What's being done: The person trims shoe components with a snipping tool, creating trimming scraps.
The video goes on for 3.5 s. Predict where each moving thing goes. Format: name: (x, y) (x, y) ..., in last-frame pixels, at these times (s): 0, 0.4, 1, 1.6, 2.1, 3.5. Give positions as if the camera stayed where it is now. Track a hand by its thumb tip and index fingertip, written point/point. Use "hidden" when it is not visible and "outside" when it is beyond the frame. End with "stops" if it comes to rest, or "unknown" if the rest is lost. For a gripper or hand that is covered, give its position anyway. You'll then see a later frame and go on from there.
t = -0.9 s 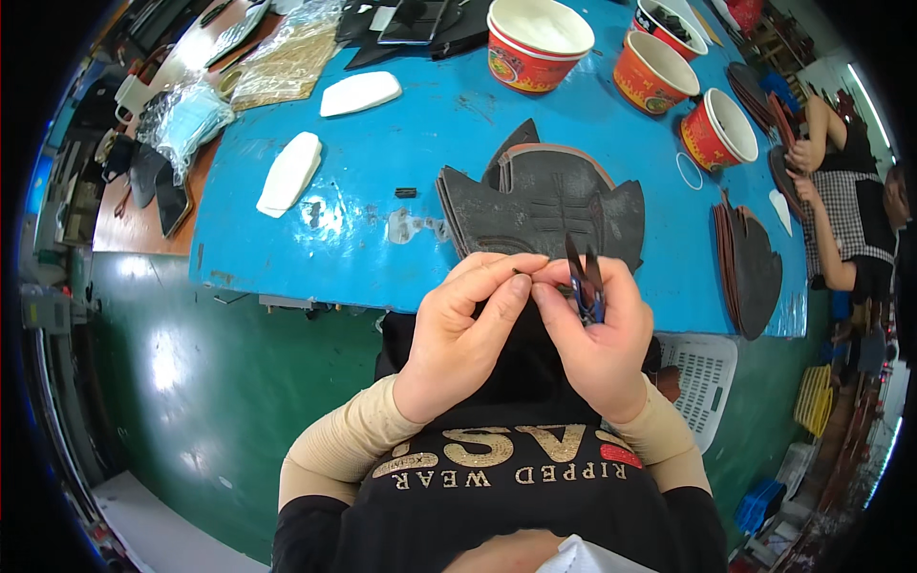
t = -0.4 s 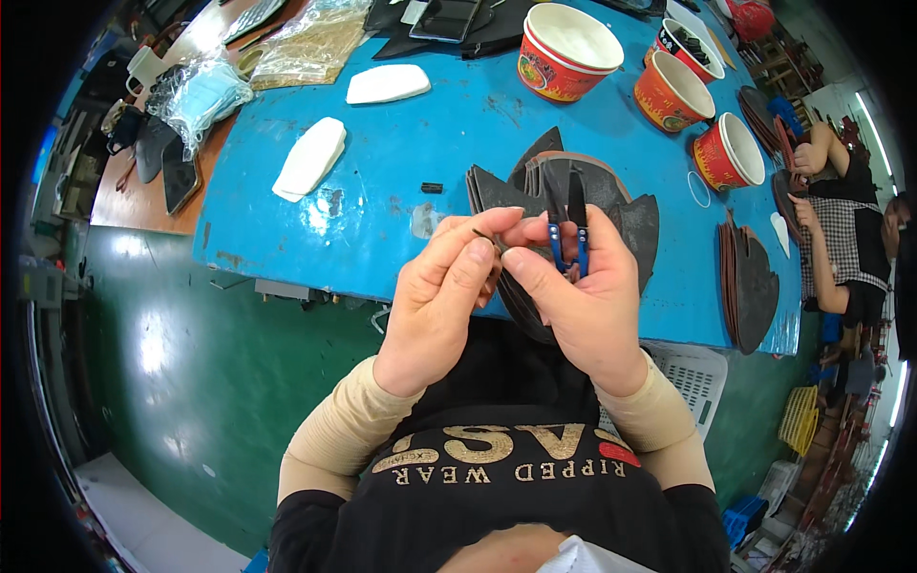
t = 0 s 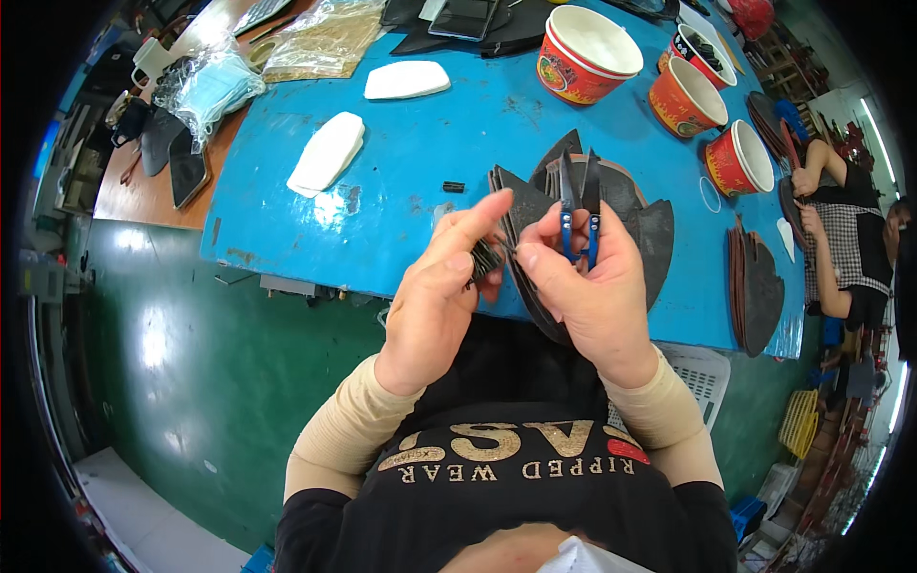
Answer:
blue-handled thread snips: (579, 212) (578, 228) (658, 230) (630, 235) (711, 219) (589, 226)
bunch of short black strips: (483, 261) (481, 262) hidden hidden hidden (510, 256)
single thin black strip: (509, 251) (509, 254) (614, 241) (606, 241) (607, 240) hidden
left hand: (460, 260)/(503, 197) (501, 283)/(501, 201) (557, 295)/(593, 269) (575, 273)/(597, 237) (567, 269)/(597, 238) (509, 270)/(519, 185)
right hand: (525, 250)/(539, 229) (522, 261)/(544, 237) (633, 245)/(651, 219) (620, 245)/(632, 225) (669, 227)/(682, 216) (540, 255)/(565, 219)

